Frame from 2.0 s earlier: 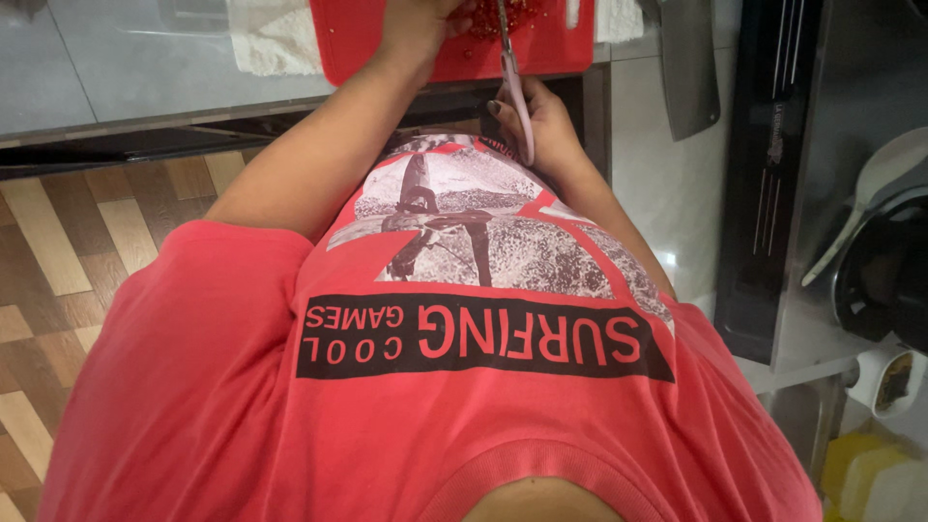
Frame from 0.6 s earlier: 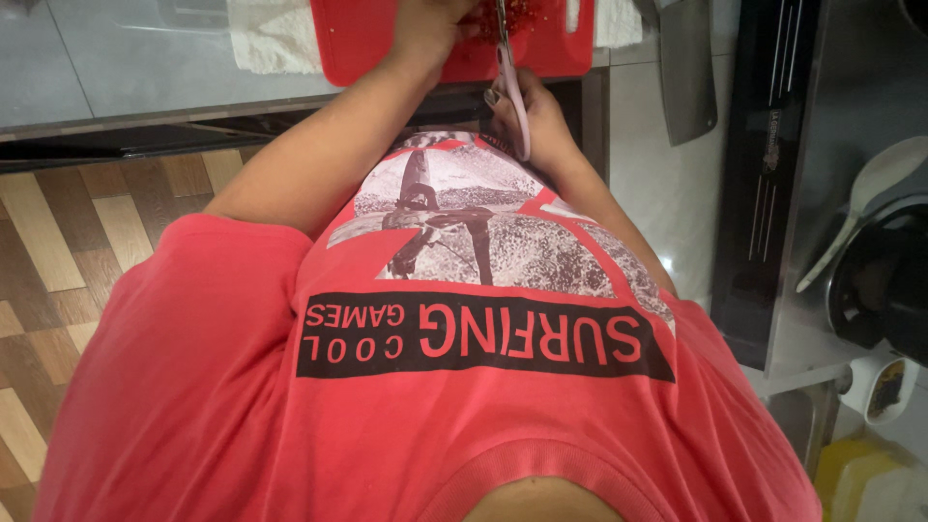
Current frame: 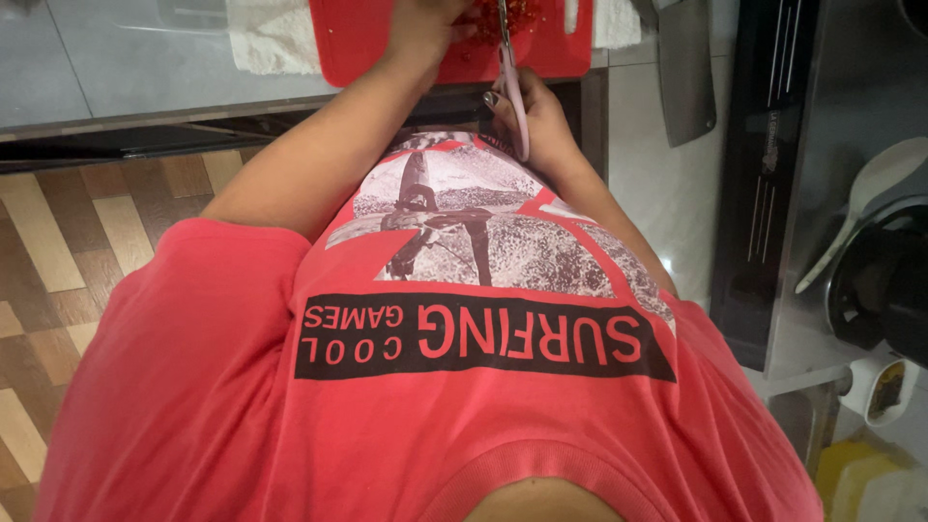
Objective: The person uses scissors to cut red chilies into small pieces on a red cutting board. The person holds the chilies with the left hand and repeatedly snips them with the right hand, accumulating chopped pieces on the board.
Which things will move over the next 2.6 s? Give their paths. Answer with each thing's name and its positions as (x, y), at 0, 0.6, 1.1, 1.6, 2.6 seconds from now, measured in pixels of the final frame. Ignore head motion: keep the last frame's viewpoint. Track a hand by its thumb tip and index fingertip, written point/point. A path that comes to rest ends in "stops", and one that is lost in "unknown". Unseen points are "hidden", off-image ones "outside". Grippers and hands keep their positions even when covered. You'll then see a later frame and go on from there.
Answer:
left hand: outside (470, 2)/outside outside/(467, 5) (478, 4)/(475, 13) (478, 1)/(476, 7)

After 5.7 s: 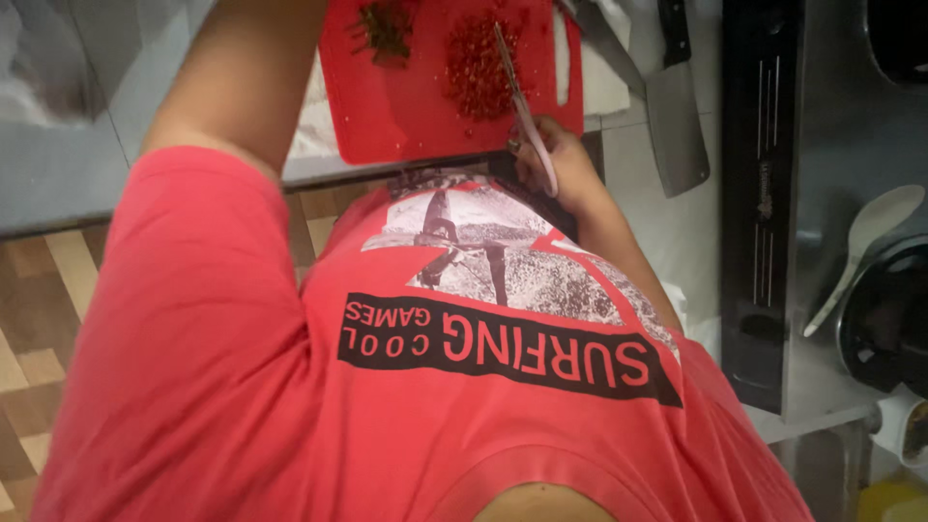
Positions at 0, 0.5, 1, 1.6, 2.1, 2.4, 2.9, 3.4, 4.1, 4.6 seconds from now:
pink-handled scissors: (521, 104) (529, 98) (530, 98) (540, 99) (533, 104) (534, 101) (526, 108) (528, 106) (526, 107) (521, 111)
red chilies: hidden hidden hidden (479, 73) (499, 88) (494, 86) (479, 80) (494, 88) stops
right hand: (515, 146)/(516, 135) (523, 145)/(522, 126) (521, 146)/(518, 119) (523, 139)/(524, 117) (520, 140)/(517, 127) (522, 139)/(520, 126) (516, 147)/(515, 135) stops

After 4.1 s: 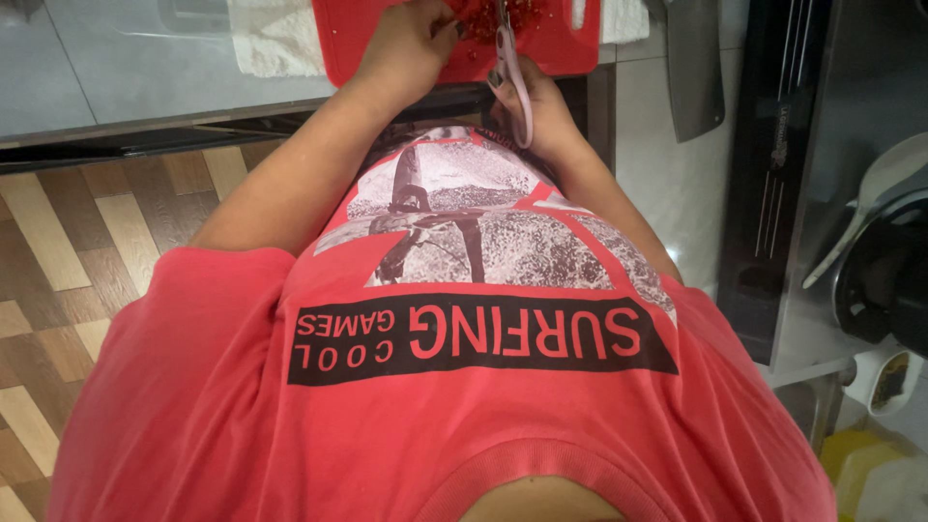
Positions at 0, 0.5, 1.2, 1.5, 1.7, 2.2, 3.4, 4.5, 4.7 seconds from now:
left hand: (455, 28)/(451, 29) (459, 31)/(454, 33) (459, 28)/(457, 25) (450, 17)/(450, 11) (453, 19)/(452, 16) (451, 11)/outside (456, 20)/(457, 19) (458, 17)/(460, 17) (455, 9)/(454, 4)

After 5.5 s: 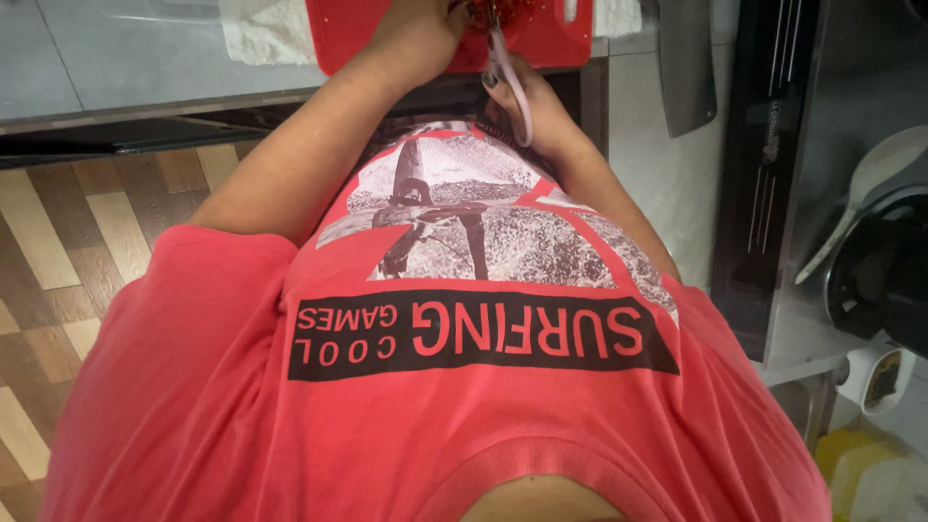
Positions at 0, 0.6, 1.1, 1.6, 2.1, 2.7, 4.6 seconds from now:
pink-handled scissors: (497, 41) (495, 37) (497, 39) (496, 37) (496, 34) (493, 19) (493, 22)
red chilies: (476, 6) (475, 2) (472, 2) (474, 5) (476, 4) outside hidden
left hand: (465, 9)/(468, 1) (465, 6)/(468, 1) outside outside/(458, 0) outside/(462, 1) outside outside

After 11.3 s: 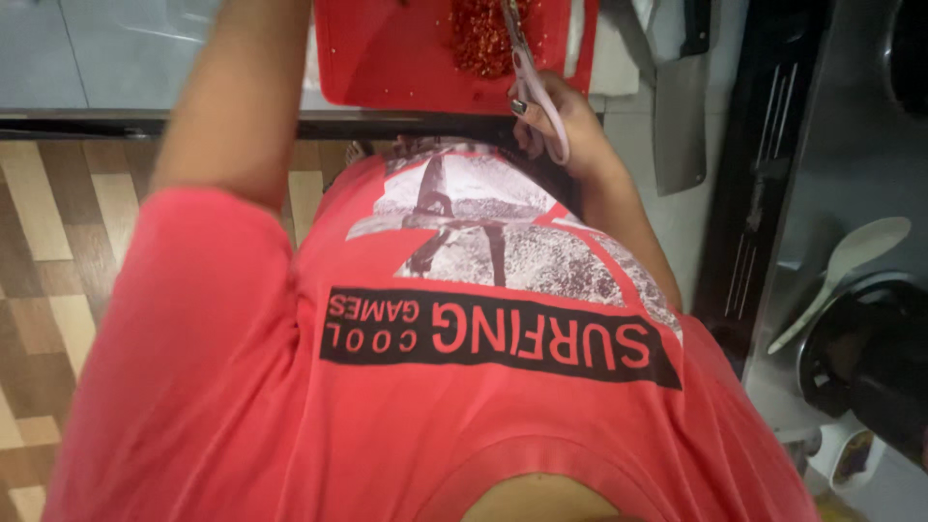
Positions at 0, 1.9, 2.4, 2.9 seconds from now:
pink-handled scissors: (522, 58) (510, 45) (550, 6) (561, 11)
right hand: (518, 110)/(518, 92) (499, 99)/(500, 80) (517, 0)/outside outside/(542, 6)

